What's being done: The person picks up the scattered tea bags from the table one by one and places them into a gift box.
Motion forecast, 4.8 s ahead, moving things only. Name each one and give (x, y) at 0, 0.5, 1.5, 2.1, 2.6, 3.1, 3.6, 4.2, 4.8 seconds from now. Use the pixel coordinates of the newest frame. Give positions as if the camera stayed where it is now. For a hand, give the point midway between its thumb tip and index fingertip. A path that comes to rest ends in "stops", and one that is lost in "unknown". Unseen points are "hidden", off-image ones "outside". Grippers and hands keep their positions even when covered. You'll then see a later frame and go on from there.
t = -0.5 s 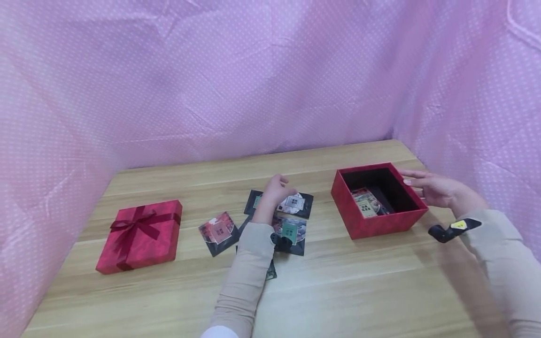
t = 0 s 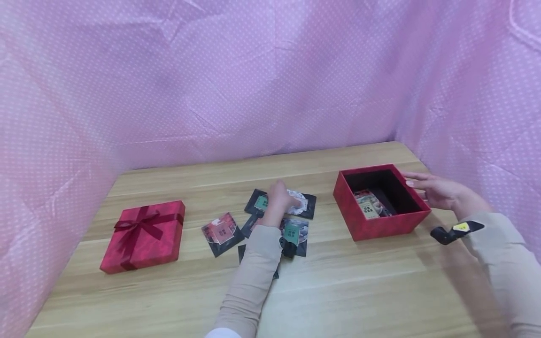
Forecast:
white and black tea bag: (299, 204) (299, 203) (300, 203) (300, 193) (302, 180) (311, 171) (333, 166) (354, 169) (370, 176)
left hand: (292, 197) (292, 197) (286, 194) (284, 186) (285, 175) (293, 165) (315, 158) (337, 161) (354, 167)

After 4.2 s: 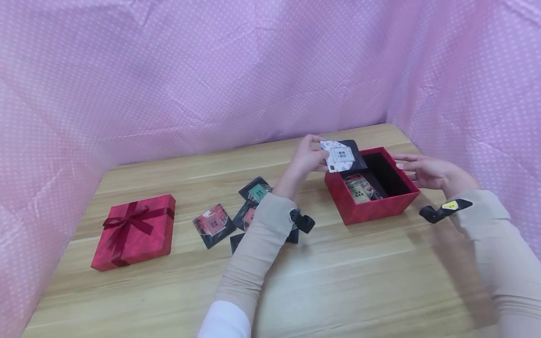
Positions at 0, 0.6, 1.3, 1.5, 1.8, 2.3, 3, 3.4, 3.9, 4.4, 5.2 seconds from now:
white and black tea bag: (342, 155) (359, 161) (367, 162) (368, 163) (355, 186) stops
blue-grey tea bag with green label: (292, 236) (292, 236) (292, 236) (292, 236) (292, 236) (292, 236) (292, 236) (292, 236) (292, 236) (285, 226) (288, 213)
left hand: (326, 147) (343, 152) (353, 151) (355, 151) (352, 152) (337, 150) (312, 165) (300, 186) (293, 206) (287, 221) (291, 213)

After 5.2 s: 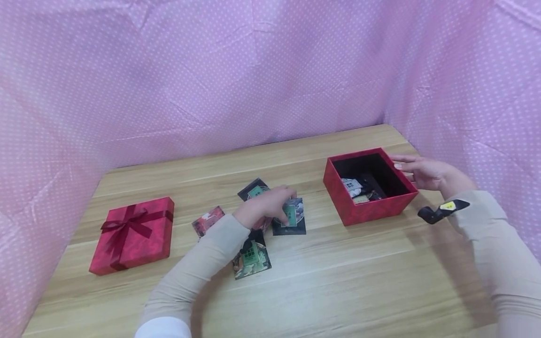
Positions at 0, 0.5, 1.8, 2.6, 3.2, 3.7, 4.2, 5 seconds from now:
blue-grey tea bag with green label: (290, 216) (290, 210) (294, 195) (308, 177) (325, 165) (341, 161) (356, 167) (367, 175)
left hand: (291, 215) (291, 205) (285, 186) (299, 166) (315, 154) (330, 150) (346, 155) (360, 160)

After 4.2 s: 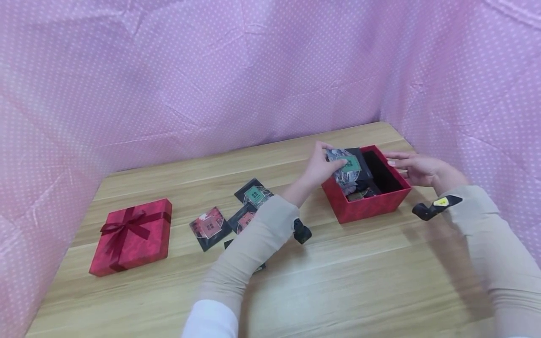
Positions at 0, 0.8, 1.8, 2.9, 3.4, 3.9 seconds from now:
blue-grey tea bag with green label: (348, 165) (361, 173) (366, 184) stops
left hand: (339, 153) (354, 158) (362, 162) (308, 152) (288, 160) (269, 166)

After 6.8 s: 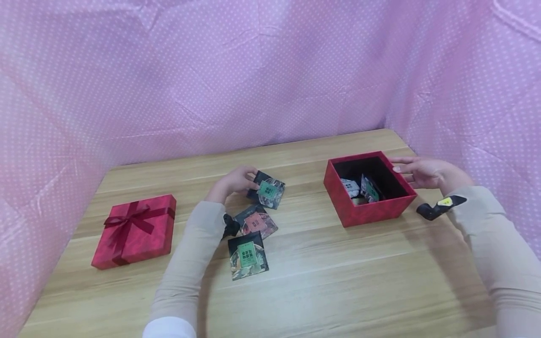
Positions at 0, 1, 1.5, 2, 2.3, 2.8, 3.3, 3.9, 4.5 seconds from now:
black tea bag with green label: (267, 190) (290, 176) (309, 169) (326, 161) (339, 159) (358, 159) (370, 163) (375, 172) (367, 190)
left hand: (257, 184) (278, 170) (295, 160) (309, 154) (323, 153) (343, 152) (354, 153) (362, 158) (355, 155)

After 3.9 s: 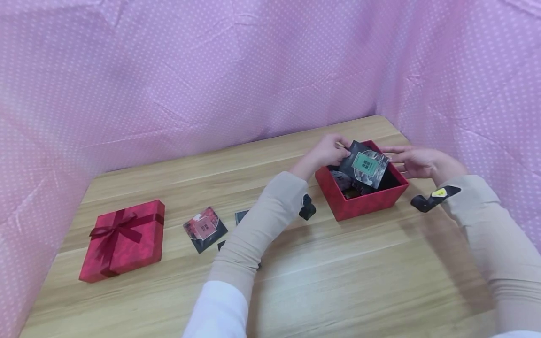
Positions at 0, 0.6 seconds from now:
black tea bag with green label: (365, 164) (358, 183)

